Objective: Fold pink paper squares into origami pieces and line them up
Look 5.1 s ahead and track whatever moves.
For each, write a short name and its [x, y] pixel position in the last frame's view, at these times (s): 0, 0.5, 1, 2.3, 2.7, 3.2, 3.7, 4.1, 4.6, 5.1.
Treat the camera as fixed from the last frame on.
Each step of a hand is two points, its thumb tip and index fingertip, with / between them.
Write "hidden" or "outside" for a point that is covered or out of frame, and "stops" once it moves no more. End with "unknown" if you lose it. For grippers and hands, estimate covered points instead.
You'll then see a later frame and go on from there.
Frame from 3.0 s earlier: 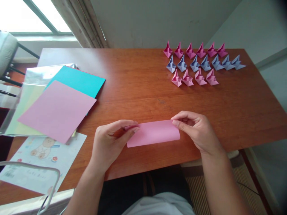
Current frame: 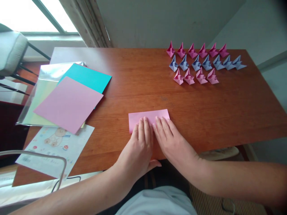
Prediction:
folded pink paper sheet: [149, 121] [150, 120] [149, 120] [149, 121] [150, 121] [148, 119] [146, 117] [156, 123] [163, 135] [164, 142]
left hand: [158, 164]/[152, 126] [159, 163]/[153, 125] [149, 164]/[154, 127] [164, 158]/[154, 129] [151, 162]/[136, 132] [145, 151]/[132, 126] [144, 135]/[147, 124] [151, 132]/[151, 132] [151, 137]/[149, 142] [154, 139]/[151, 144]
right hand: [162, 143]/[151, 126] [175, 142]/[163, 125] [167, 143]/[159, 127] [175, 141]/[167, 127] [175, 140]/[167, 128] [167, 131]/[160, 126] [163, 129]/[158, 129] [164, 129]/[161, 131] [166, 120]/[159, 115] [162, 127]/[161, 129]

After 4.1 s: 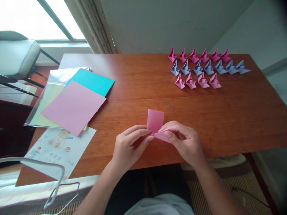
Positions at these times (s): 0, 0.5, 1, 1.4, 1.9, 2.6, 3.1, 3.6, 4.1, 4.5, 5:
folded pink paper sheet: [157, 127] [164, 140] [165, 147] [161, 142] [159, 142] [159, 143] [159, 143] [160, 138] [157, 137] [154, 138] [153, 136]
left hand: [151, 136]/[152, 136] [151, 141]/[150, 146] [155, 144]/[151, 148] [150, 138]/[148, 142] [151, 135]/[150, 139] [151, 136]/[150, 139] [151, 136]/[150, 139] [151, 136]/[148, 135] [148, 134]/[145, 135] [144, 131]/[141, 133] [142, 128]/[142, 131]
right hand: [164, 133]/[162, 136] [167, 124]/[160, 119] [163, 131]/[161, 133] [163, 134]/[161, 131] [161, 132]/[159, 132] [160, 132]/[158, 133] [160, 132]/[158, 133] [167, 130]/[164, 132] [165, 131]/[163, 132] unknown

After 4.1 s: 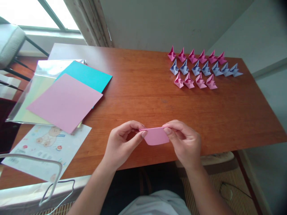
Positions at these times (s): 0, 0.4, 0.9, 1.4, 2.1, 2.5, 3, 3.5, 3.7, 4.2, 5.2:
folded pink paper sheet: [156, 136] [153, 136] [152, 134] [154, 134] [156, 129] [160, 126] [161, 124] [157, 136] [156, 137] [159, 134] [152, 132]
left hand: [147, 132]/[144, 133] [144, 129]/[140, 131] [142, 126]/[141, 129] [145, 127]/[144, 131] [146, 128]/[145, 134] [148, 130]/[147, 135] [150, 132]/[151, 134] [146, 128]/[145, 136] [145, 128]/[144, 136] [152, 133]/[151, 134] [142, 125]/[143, 135]

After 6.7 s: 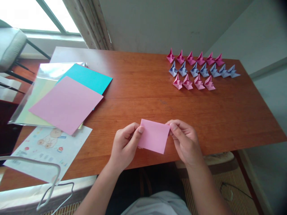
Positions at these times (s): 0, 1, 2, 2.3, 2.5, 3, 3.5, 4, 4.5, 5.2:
folded pink paper sheet: [154, 136] [154, 136] [153, 136] [152, 136] [152, 136] [155, 135] [155, 139] [148, 134] [147, 135] [150, 131]
left hand: [143, 127]/[138, 142] [143, 127]/[139, 142] [143, 126]/[139, 141] [142, 125]/[139, 140] [142, 125]/[139, 140] [140, 126]/[138, 119] [145, 132]/[147, 126] [136, 133]/[139, 122] [136, 136]/[140, 130] [141, 132]/[144, 127]
right hand: [171, 124]/[166, 128] [171, 124]/[165, 128] [169, 126]/[165, 129] [168, 127]/[165, 130] [168, 128]/[164, 131] [171, 129]/[167, 132] [165, 135]/[163, 142] [166, 122]/[164, 127] [165, 124]/[160, 125] [163, 123]/[163, 125]

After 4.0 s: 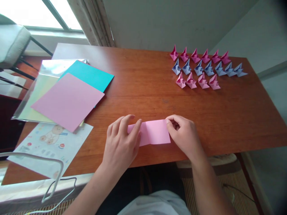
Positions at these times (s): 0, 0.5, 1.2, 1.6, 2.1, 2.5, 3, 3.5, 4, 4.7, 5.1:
left hand: [137, 132]/[141, 121] [137, 135]/[142, 129] [142, 131]/[146, 126] [141, 130]/[147, 126] [141, 131]/[145, 125] [140, 131]/[143, 127] [141, 131]/[147, 122] [142, 131]/[146, 125] [142, 139]/[150, 132] stops
right hand: [168, 121]/[166, 126] [168, 123]/[161, 124] [165, 122]/[165, 124] [167, 124]/[162, 122] [164, 138]/[154, 136] [162, 139]/[156, 138] [161, 140]/[156, 138] [162, 140]/[155, 138] stops

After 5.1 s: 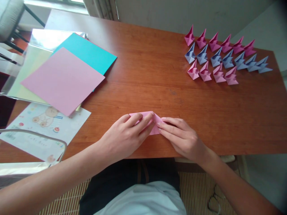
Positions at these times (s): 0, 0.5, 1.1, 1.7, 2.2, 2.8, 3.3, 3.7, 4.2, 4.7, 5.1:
left hand: [143, 131]/[151, 124] [144, 132]/[153, 124] [151, 141]/[153, 127] [154, 141]/[155, 122] [154, 146]/[155, 122] [155, 153]/[156, 124] [154, 151]/[155, 124] [153, 151]/[155, 126] [155, 150]/[156, 125] [152, 137]/[154, 128] [156, 125]/[155, 125]
right hand: [166, 135]/[157, 132] [166, 135]/[156, 131] [165, 134]/[158, 131] [165, 134]/[158, 130] [169, 132]/[160, 130] [155, 110]/[160, 112] [155, 110]/[161, 112] [171, 122]/[179, 124] [176, 127]/[181, 130] [171, 128]/[172, 134] [149, 149]/[148, 152]

